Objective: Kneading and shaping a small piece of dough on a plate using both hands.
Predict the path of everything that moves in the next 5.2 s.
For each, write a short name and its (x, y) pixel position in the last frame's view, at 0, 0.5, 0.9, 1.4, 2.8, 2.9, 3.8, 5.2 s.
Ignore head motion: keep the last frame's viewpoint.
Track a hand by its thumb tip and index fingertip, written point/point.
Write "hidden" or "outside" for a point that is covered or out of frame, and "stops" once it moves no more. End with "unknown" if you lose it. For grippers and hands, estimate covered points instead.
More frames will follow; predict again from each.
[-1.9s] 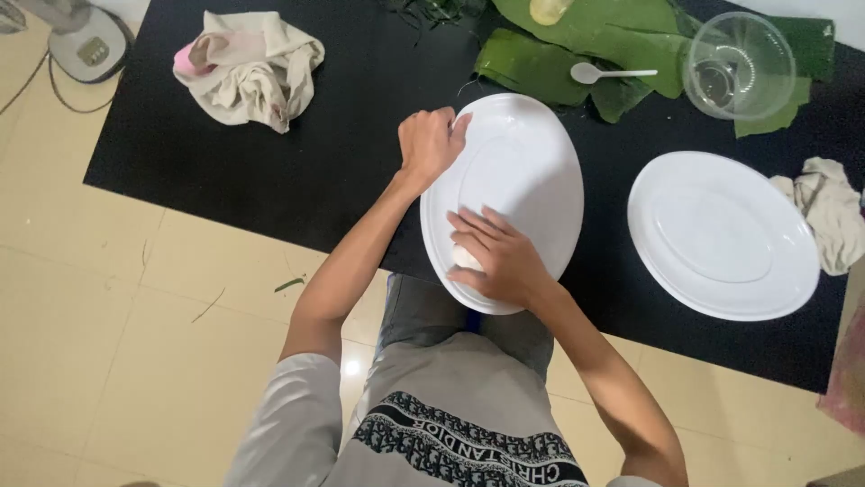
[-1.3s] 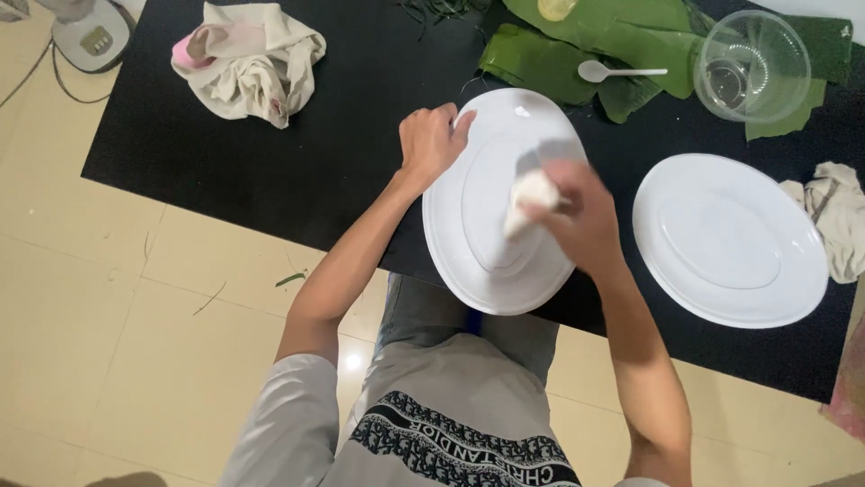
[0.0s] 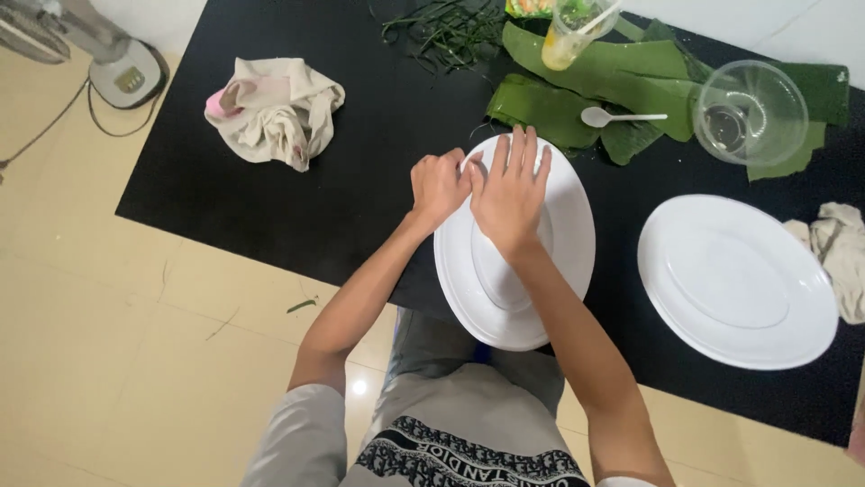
small white dough piece: (498, 232) (494, 241) (490, 243) hidden hidden hidden (523, 257) (521, 230)
right hand: (471, 162)/(503, 138) (473, 203)/(490, 167) (517, 257)/(491, 229) (448, 184)/(484, 150) (459, 227)/(475, 223) (447, 222)/(468, 204) (464, 332)/(469, 277) (536, 192)/(527, 197)

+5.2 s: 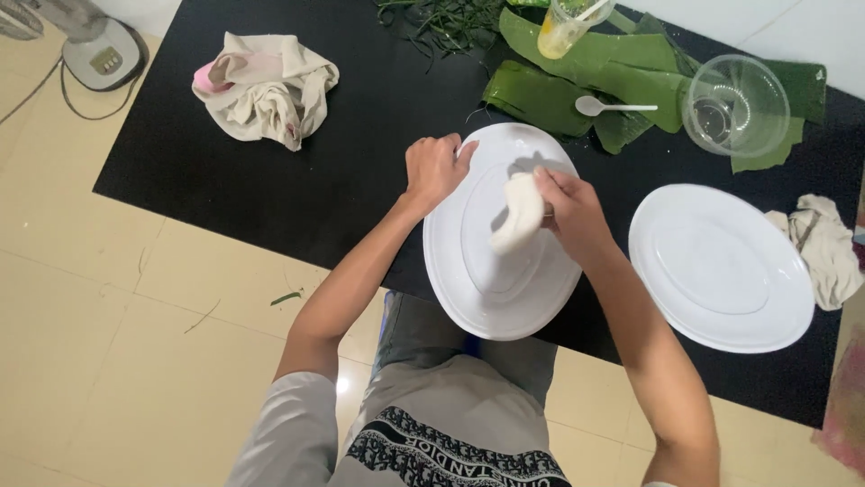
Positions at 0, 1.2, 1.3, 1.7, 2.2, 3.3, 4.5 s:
small white dough piece: (520, 212) hidden hidden (511, 227) (525, 218) (513, 219) (508, 229)
right hand: (536, 173)/(526, 179) (484, 167)/(509, 150) (477, 161)/(512, 142) (517, 191)/(519, 159) (536, 258)/(544, 247) (513, 213)/(554, 177) (501, 226)/(518, 200)

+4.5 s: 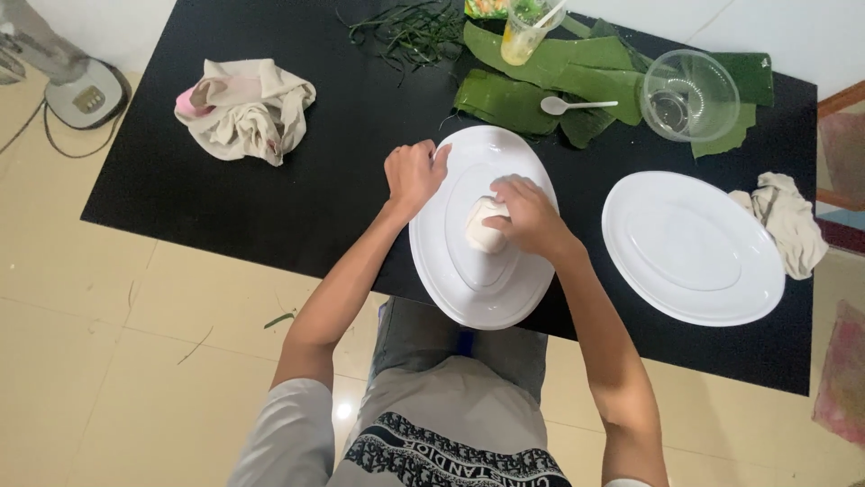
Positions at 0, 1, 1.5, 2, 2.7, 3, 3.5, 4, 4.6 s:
small white dough piece: (487, 225) (476, 229) (471, 224) (466, 219) (477, 227) (477, 233) (486, 228) (480, 228) (472, 227)
right hand: (479, 222)/(493, 196) (485, 240)/(492, 218) (441, 188)/(472, 167) (458, 194)/(471, 145) (468, 234)/(484, 205) (487, 254)/(491, 224) (508, 237)/(513, 211) (434, 210)/(453, 179) (479, 202)/(480, 176)

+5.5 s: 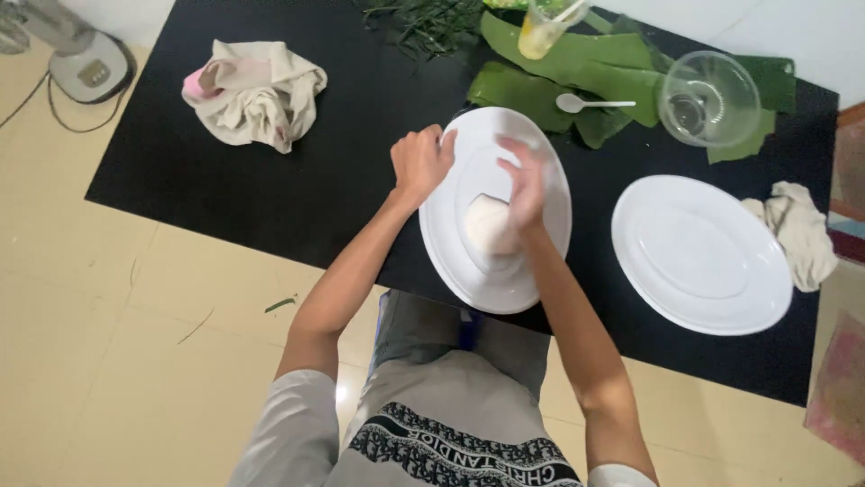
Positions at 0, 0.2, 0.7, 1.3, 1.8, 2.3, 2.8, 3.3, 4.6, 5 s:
small white dough piece: (489, 225) (482, 230) (505, 236) (496, 237) (489, 238) (494, 240) (500, 240) (482, 253) (485, 257) (494, 246)
right hand: (529, 158)/(505, 143) (472, 208)/(456, 188) (539, 225)/(496, 217) (466, 192)/(491, 189) (456, 201)/(495, 145) (501, 222)/(490, 203) (515, 239)/(524, 219) (446, 228)/(465, 203) (479, 235)/(464, 243) (488, 245)/(488, 229)

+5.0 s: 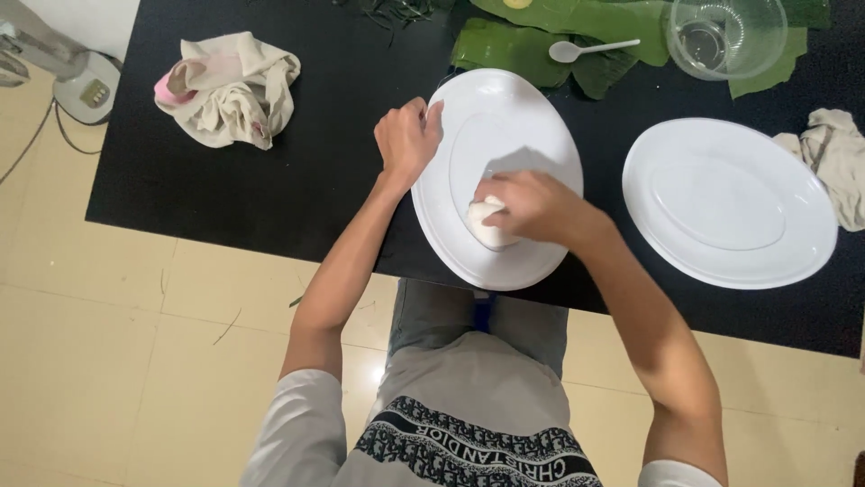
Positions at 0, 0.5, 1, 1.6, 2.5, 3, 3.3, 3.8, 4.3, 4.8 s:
small white dough piece: (489, 222) (490, 150) (477, 147) hidden hidden (506, 176) (474, 199) (486, 198) (498, 198) (488, 200)
right hand: (482, 222)/(481, 204) (491, 146)/(507, 121) (457, 191)/(473, 127) (435, 100)/(475, 81) (438, 180)/(455, 134) (441, 206)/(471, 193) (439, 137)/(476, 117) (484, 137)/(490, 99) (511, 200)/(524, 175) (441, 176)/(471, 170)

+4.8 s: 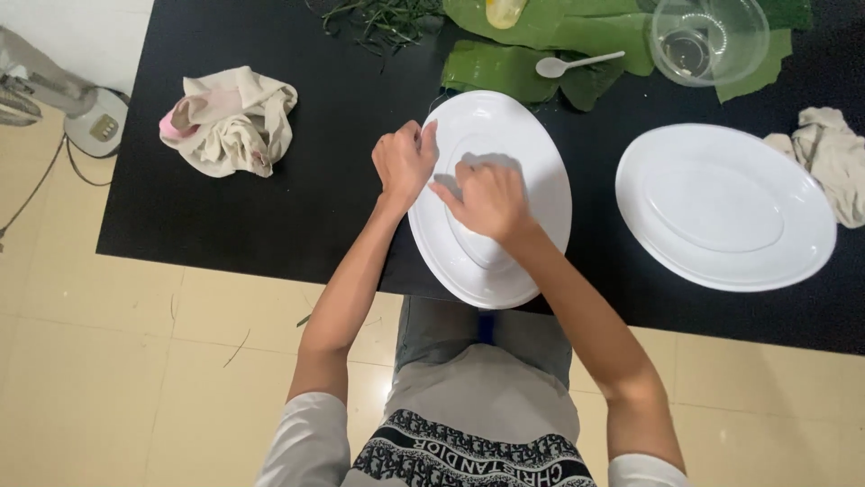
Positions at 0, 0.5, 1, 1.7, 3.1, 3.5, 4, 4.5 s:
small white dough piece: (485, 215) (475, 218) (466, 221) (487, 201) (488, 195) (472, 194) (466, 209) (476, 193)
right hand: (438, 193)/(467, 186) (428, 183)/(457, 117) (467, 229)/(458, 200) (484, 214)/(494, 186) (481, 185)/(495, 170) (476, 211)/(474, 187) (431, 144)/(464, 157) (483, 149)/(472, 115)

